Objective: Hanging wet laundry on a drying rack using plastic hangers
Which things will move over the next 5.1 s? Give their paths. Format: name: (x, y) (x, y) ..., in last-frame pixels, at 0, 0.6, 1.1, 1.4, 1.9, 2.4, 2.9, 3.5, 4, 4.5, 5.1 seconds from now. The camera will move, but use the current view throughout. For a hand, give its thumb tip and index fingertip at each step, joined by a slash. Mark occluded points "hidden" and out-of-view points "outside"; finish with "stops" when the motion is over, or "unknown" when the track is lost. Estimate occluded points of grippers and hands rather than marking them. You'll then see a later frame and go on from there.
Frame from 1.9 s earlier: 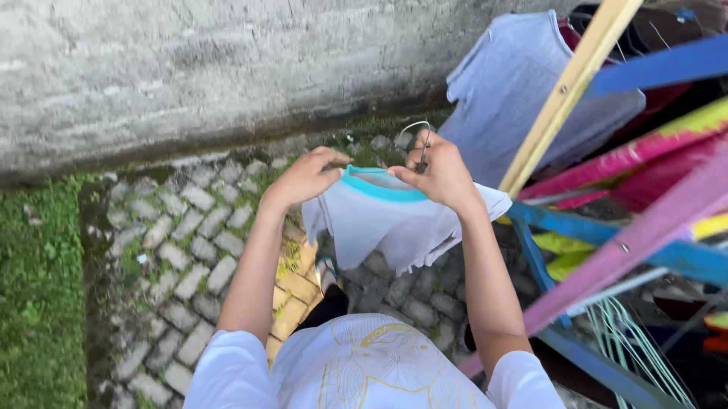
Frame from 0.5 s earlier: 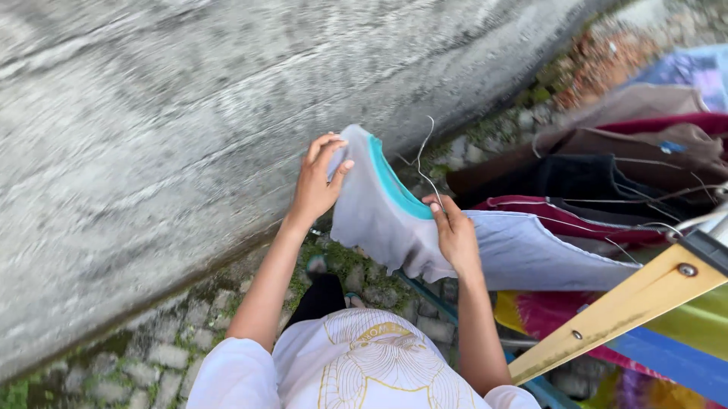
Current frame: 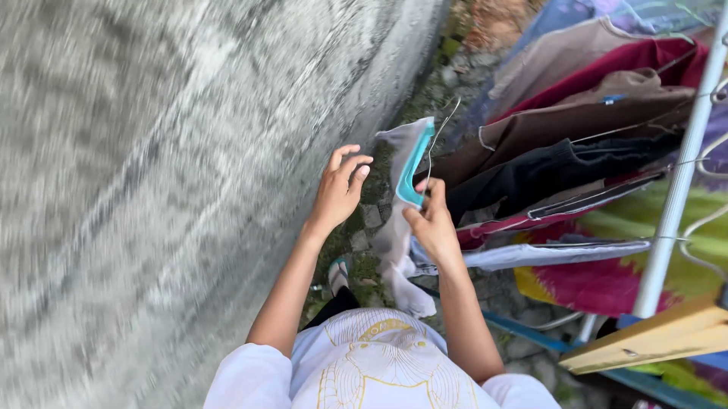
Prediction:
grey shirt with teal collar: (398, 210) (421, 93) (486, 0) outside outside outside outside outside outside stops
thin wire hanger: (429, 165) (464, 47) outside outside outside outside outside outside hidden hidden hidden
left hand: (364, 169)/(370, 161) (405, 72)/(408, 63) outside outside outside outside outside outside outside outside (457, 61)/(463, 44)
right hand: (410, 211)/(418, 192) (439, 82)/(451, 50) outside outside outside outside outside outside outside (531, 6)/outside (477, 67)/(499, 54)

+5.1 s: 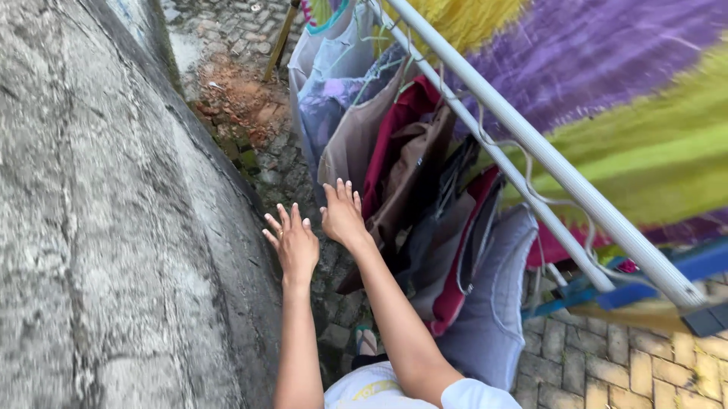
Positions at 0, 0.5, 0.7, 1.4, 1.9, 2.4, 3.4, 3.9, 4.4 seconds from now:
left hand: (306, 224)/(294, 207) (337, 276)/(319, 256) (362, 303)/(343, 279) outside outside outside outside outside outside
right hand: (322, 210)/(326, 186) (347, 286)/(351, 253) (372, 324)/(378, 285) outside outside outside outside outside outside

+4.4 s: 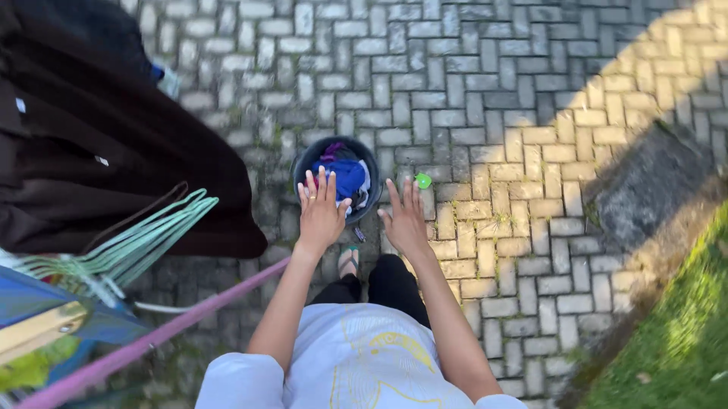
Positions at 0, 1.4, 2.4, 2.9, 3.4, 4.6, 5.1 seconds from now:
blue T-shirt: (345, 176) (340, 171) (318, 174) (316, 152) (303, 190) (260, 320) (259, 311)
left hand: (350, 202)/(332, 174) (327, 212)/(316, 203) (319, 184)/(322, 191) (300, 181)/(294, 175) (260, 234)/(255, 230) (232, 336)/(222, 332) (221, 328)/(212, 327)
right hand: (381, 211)/(389, 181) (342, 193)/(332, 187) (337, 171)/(329, 160) (336, 128)/(329, 121) (336, 139)/(316, 126) (114, 249)/(115, 246) (125, 248)/(122, 250)

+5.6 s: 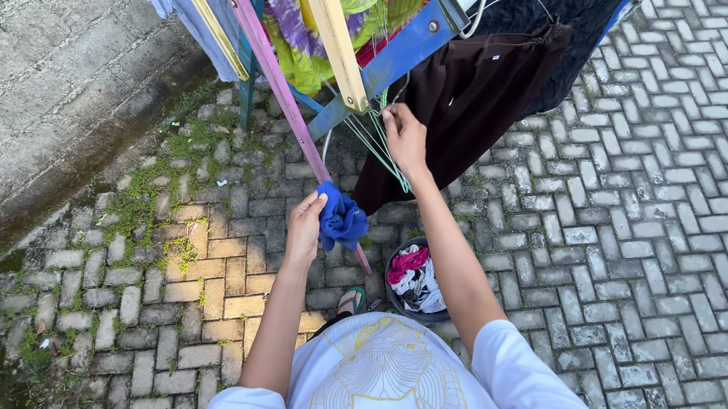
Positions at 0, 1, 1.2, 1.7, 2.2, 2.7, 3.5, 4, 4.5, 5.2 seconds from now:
blue T-shirt: (340, 218) (343, 230) (344, 236) (317, 265) (244, 287) (148, 328) (113, 371) (70, 391) (35, 359) (20, 212)
pale wire hanger: (387, 131) (375, 185) (358, 201) (320, 213) (316, 239) (163, 307) (53, 308) (18, 343) outside outside
left hand: (324, 196)/(321, 188) (328, 206)/(327, 198) (327, 212)/(325, 204) (283, 247)/(281, 239) (208, 262)/(206, 250) (49, 326)/(70, 309) (5, 365)/(21, 360) outside outside outside
right hand: (389, 113)/(384, 113) (377, 207)/(381, 205) (375, 223)/(371, 214) (350, 227)/(348, 226) (308, 225)/(302, 246) (186, 300)/(212, 306) (125, 306)/(80, 278) (88, 317)/(87, 319) (76, 249)/(91, 243) (28, 136)/(14, 134)

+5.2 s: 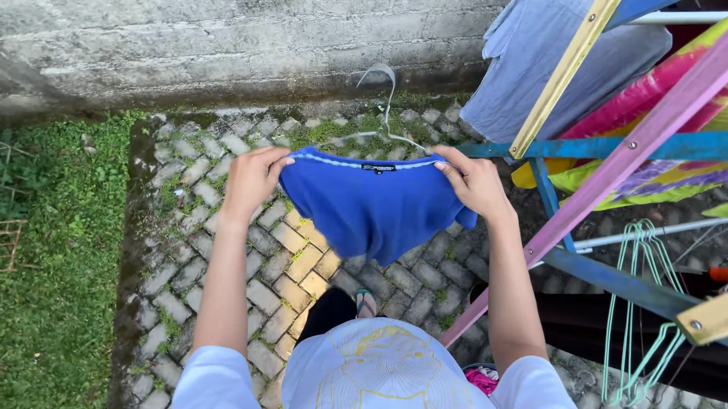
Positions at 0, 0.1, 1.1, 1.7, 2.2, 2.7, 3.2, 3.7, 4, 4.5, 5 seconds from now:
blue T-shirt: (375, 204) (377, 186) (413, 10) outside outside outside outside outside outside outside outside
pale wire hanger: (381, 139) (381, 113) outside outside outside outside outside outside outside outside outside
left hand: (288, 157)/(294, 154) (292, 136)/(297, 134) outside outside outside outside outside outside outside outside outside
right hand: (440, 163)/(432, 154) (435, 153)/(425, 137) (442, 11)/(445, 3) outside outside outside outside outside outside outside outside

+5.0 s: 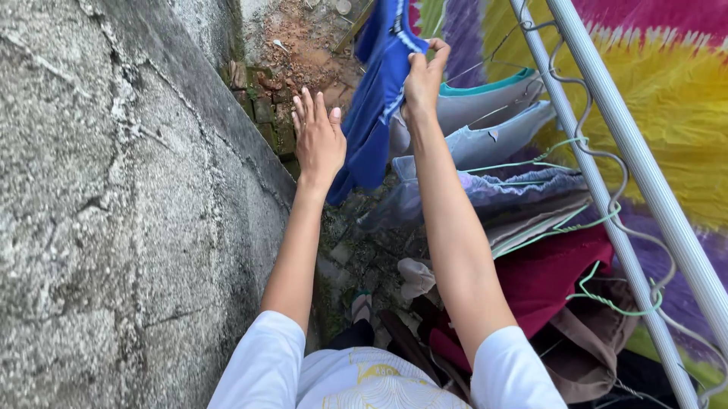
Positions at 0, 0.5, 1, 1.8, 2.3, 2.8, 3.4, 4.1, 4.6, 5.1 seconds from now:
blue T-shirt: (375, 97) (393, 77) (390, 89) (412, 98) (412, 98) (412, 98) hidden hidden hidden hidden
pale wire hanger: (415, 23) (443, 13) (443, 31) (481, 47) hidden hidden hidden hidden hidden hidden
left hand: (335, 110)/(319, 93) (339, 103)/(322, 87) (350, 111)/(335, 96) (359, 191)/(347, 170) (373, 311)/(356, 284) outside/(359, 380) outside outside outside outside
right hand: (414, 58)/(426, 47) (410, 46)/(426, 36) (398, 51)/(420, 43) (377, 179)/(371, 164) (378, 281)/(393, 249) (392, 373)/(407, 336) outside outside outside outside

